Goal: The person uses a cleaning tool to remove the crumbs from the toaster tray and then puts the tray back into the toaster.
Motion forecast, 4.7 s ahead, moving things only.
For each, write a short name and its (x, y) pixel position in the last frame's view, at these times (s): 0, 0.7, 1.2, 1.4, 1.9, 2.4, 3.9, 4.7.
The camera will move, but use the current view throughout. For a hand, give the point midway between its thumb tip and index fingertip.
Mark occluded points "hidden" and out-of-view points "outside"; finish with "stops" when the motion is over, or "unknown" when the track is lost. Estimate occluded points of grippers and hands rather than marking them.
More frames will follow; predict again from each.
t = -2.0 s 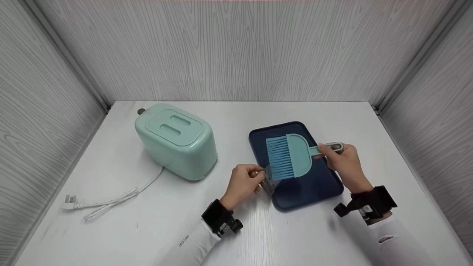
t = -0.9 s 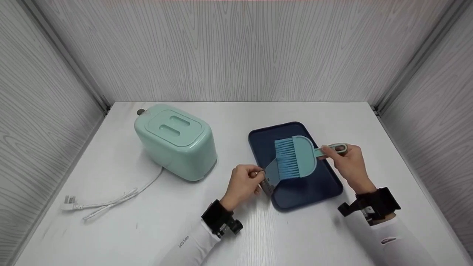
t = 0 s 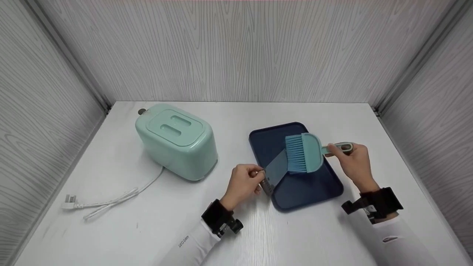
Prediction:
teal hand brush: (311, 153) (313, 150) (315, 148) (317, 146) (323, 142) (317, 144) (306, 146) (303, 148)
right hand: (325, 143) (327, 141) (329, 140) (331, 139) (338, 136) (332, 139) (324, 139) (319, 141)

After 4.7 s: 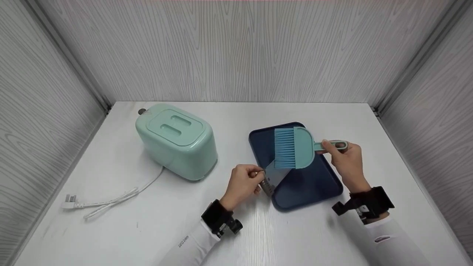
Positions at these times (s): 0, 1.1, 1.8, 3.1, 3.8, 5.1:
teal hand brush: (302, 148) (312, 143) (327, 141) (349, 146) (352, 151) (352, 157)
right hand: (319, 140) (328, 138) (344, 137) (366, 147) (368, 151) (367, 166)

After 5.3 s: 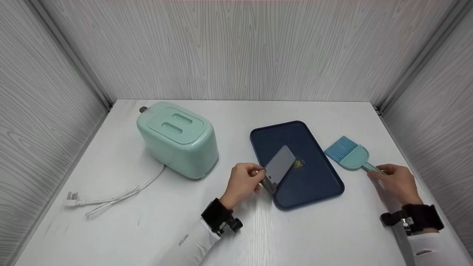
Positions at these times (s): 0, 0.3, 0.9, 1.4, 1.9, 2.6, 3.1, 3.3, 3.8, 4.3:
metal toaster crumb tray: (279, 166) (279, 166) (278, 165) (278, 163) (278, 161) (278, 160) (277, 159) (277, 158) stops
right hand: (368, 166) (367, 168) (368, 164) (347, 155) (320, 158) (294, 170) (280, 172) (276, 173) stops

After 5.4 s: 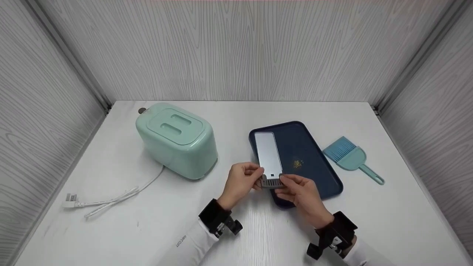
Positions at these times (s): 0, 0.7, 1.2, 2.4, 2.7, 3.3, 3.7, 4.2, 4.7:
metal toaster crumb tray: (269, 158) (267, 158) (263, 162) (245, 185) (241, 187) (237, 185) (236, 183) (232, 181) (229, 181)
left hand: (261, 167) (263, 168) (257, 166) (216, 163) (205, 158) (198, 148) (196, 145) stops
right hand: (277, 174) (276, 174) (275, 177) (261, 196) (257, 197) (253, 192) (251, 189) (247, 188) (245, 187)

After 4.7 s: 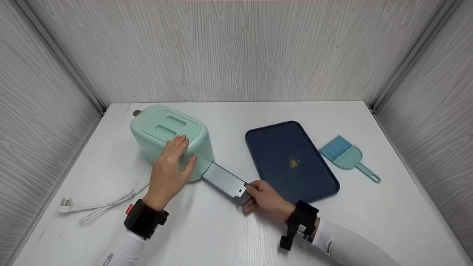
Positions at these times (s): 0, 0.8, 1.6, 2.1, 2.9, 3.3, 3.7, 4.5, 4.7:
metal toaster crumb tray: (225, 182) (224, 180) (223, 179) (222, 178) (220, 176) (218, 175) (217, 175) (214, 173) (214, 172)
right hand: (242, 188) (238, 184) (233, 181) (231, 180) (228, 175) (226, 174) (224, 172) (222, 169) (220, 168)

